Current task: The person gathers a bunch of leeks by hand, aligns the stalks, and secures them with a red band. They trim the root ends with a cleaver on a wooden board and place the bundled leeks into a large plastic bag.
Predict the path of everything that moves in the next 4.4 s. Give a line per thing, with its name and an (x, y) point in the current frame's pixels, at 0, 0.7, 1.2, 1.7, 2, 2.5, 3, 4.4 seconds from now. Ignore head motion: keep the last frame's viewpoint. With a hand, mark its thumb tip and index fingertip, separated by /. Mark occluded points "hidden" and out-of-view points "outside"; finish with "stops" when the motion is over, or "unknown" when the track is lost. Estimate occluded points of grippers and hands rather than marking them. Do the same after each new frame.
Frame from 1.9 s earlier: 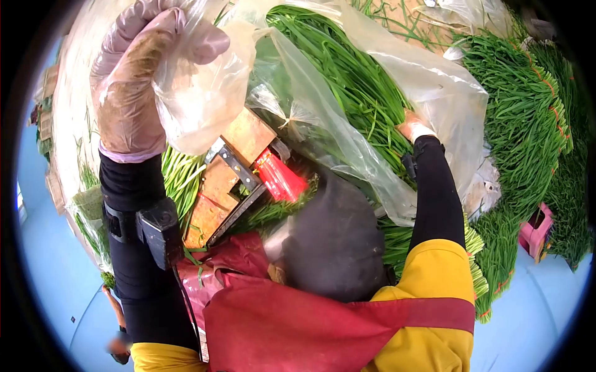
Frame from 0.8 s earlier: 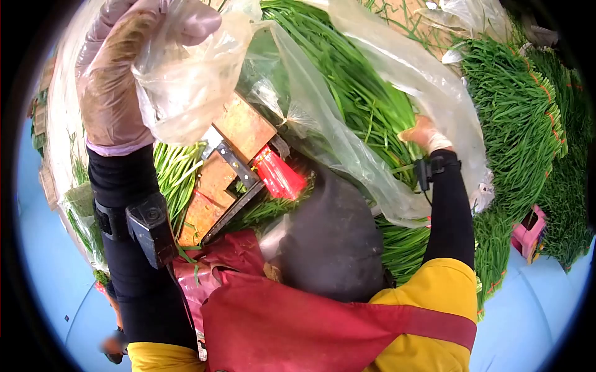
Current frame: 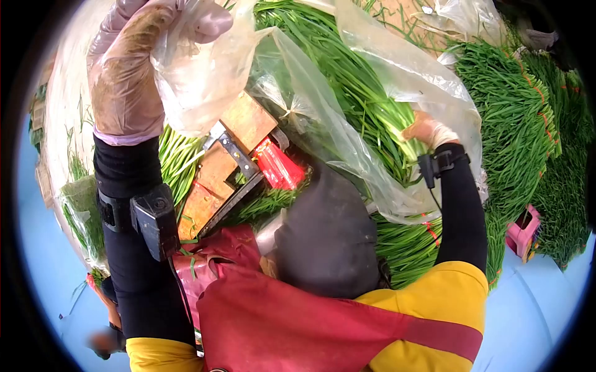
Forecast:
large clear plastic bag: (317, 119) (284, 220) (262, 335) (284, 368) outside (253, 365) outside outside
bunch of green leeks: (352, 74) (355, 78) (386, 112) (412, 191) (406, 205) (393, 237) (389, 227) (460, 279)
left hand: (147, 12)/outside (138, 56)/(160, 28) (90, 232)/(74, 180) (165, 302)/(161, 287) (209, 327)/(214, 301) (246, 326)/(274, 266) outside/(259, 350) (195, 354)/(206, 333)
right hand: (403, 134)/(410, 116) (377, 154)/(394, 129) (425, 172)/(428, 145) (416, 265)/(419, 244) (403, 283)/(410, 264) (395, 305)/(409, 286) (398, 297)/(410, 279) (407, 326)/(407, 307)

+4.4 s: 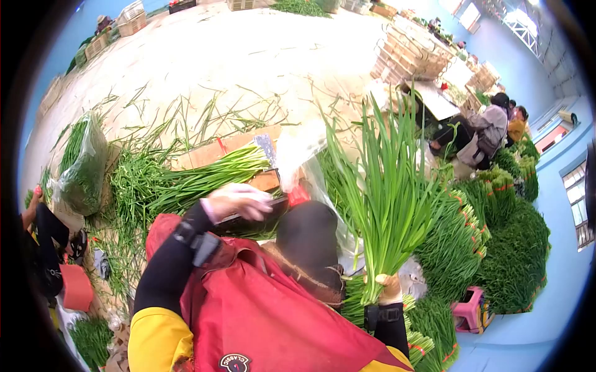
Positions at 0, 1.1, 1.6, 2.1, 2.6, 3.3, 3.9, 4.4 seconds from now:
bunch of green leeks: (389, 200) (274, 194) (259, 195) (263, 206) (251, 201) (259, 223) (248, 223) (239, 216)
left hand: (255, 196)/(267, 197) (257, 196)/(288, 186) (221, 178)/(267, 162) (224, 172)/(263, 170) (214, 181)/(255, 161) (212, 175)/(213, 184) (204, 177)/(206, 175) (195, 174)/(202, 170)
right hand: (377, 272)/(372, 261) (328, 269)/(329, 243) (319, 271)/(316, 242) (317, 277)/(307, 245) (318, 272)/(310, 251) (341, 240)/(333, 232) (368, 215)/(367, 207) (333, 225)/(326, 216)

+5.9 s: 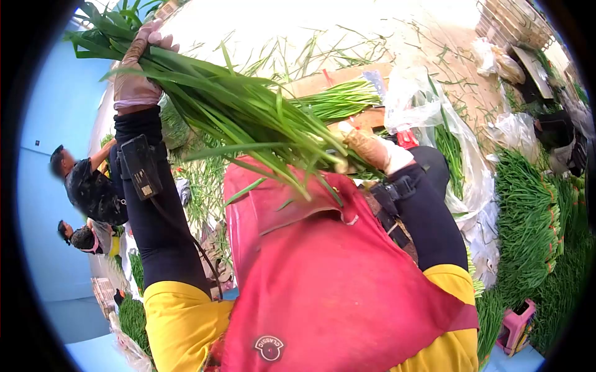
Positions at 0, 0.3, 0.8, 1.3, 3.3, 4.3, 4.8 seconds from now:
bunch of green leeks: (219, 98) (196, 78) (175, 71) (191, 62) (179, 70) (155, 98) (161, 94)
left hand: (145, 29)/(160, 18) (110, 30)/(121, 20) (92, 20)/(102, 10) (113, 7)/outside unknown
right hand: (336, 125)/(323, 138) (357, 139)/(354, 149) (298, 144)/(290, 121) (295, 97)/(302, 92) (310, 146)/(311, 149) (336, 155)/(337, 149) (276, 132)/(263, 127)

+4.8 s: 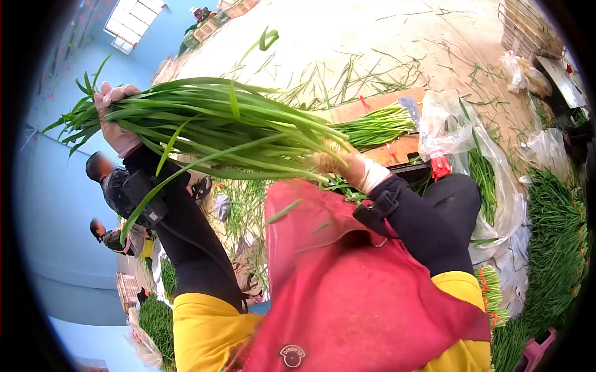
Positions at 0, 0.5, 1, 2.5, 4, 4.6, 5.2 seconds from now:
bunch of green leeks: (210, 121) (216, 123) (210, 122) (217, 125) (225, 107) (227, 103) (231, 106)
left hand: (96, 99)/(107, 85) (105, 99)/(116, 85) (101, 101)/(112, 88) (110, 107)/(119, 96) (128, 70)/(138, 62) (141, 61)/(150, 54) (146, 61)/(155, 53)
right hand: (314, 159)/(303, 154) (321, 154)/(314, 151) (386, 189)/(385, 184) (314, 154)/(308, 142) (326, 160)/(320, 144) (312, 161)/(320, 160) (318, 159)/(325, 155)

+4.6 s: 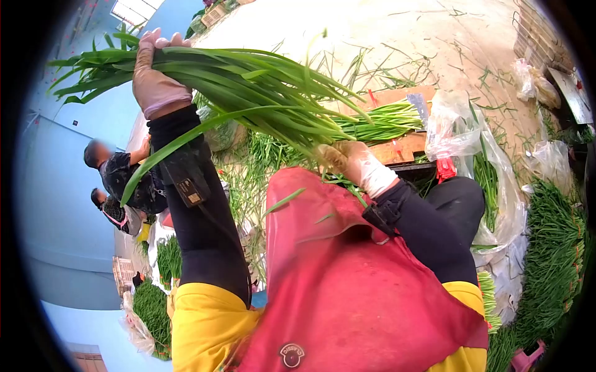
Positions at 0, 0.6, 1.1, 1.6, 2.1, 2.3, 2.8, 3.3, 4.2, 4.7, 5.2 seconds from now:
bunch of green leeks: (233, 86) (236, 89) (228, 81) (235, 81) (215, 72) (227, 74) (233, 74) (213, 67) (208, 67) (202, 66) (201, 68)
left hand: (144, 38)/(154, 32) (149, 38)/(159, 30) (133, 37)/(143, 29) (137, 31)/(147, 23) (119, 33)/(129, 26) (128, 30)/(138, 24) (138, 30)/(147, 22) (115, 33)/(122, 26) (112, 34)/(121, 27) (101, 49)/(109, 38) (100, 56)/(106, 48)
right hand: (319, 151)/(326, 151) (324, 150)/(331, 146) (341, 157)/(341, 135) (326, 136)/(323, 128) (390, 185)/(389, 177) (343, 131)/(335, 124) (345, 119)/(340, 124) (336, 168)/(332, 151) (320, 129)/(319, 133) (366, 158)/(363, 127) (371, 179)/(365, 174)

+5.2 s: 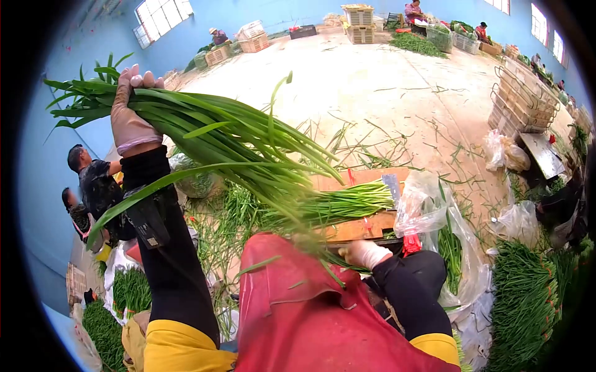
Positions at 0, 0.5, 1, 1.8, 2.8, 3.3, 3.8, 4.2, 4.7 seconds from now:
bunch of green leeks: (214, 130) (239, 148) (247, 250) (245, 257) (245, 255) (248, 255) (235, 240) (226, 178) (268, 283)
left hand: (126, 73)/(133, 68) (141, 97)/(152, 87) (180, 231)/(185, 231) (188, 254)/(191, 252) (186, 241)/(190, 237) (187, 247)/(191, 244) (178, 221)/(183, 216) (179, 158)/(189, 149) (244, 323)/(258, 322)
right hand: (342, 253)/(336, 247) (326, 203)/(313, 195) (327, 256)/(321, 254) (312, 228)/(309, 226) (297, 211)/(296, 217) (318, 235)/(320, 240) (320, 259)/(318, 260) (320, 248)/(301, 250) (326, 239)/(312, 241)

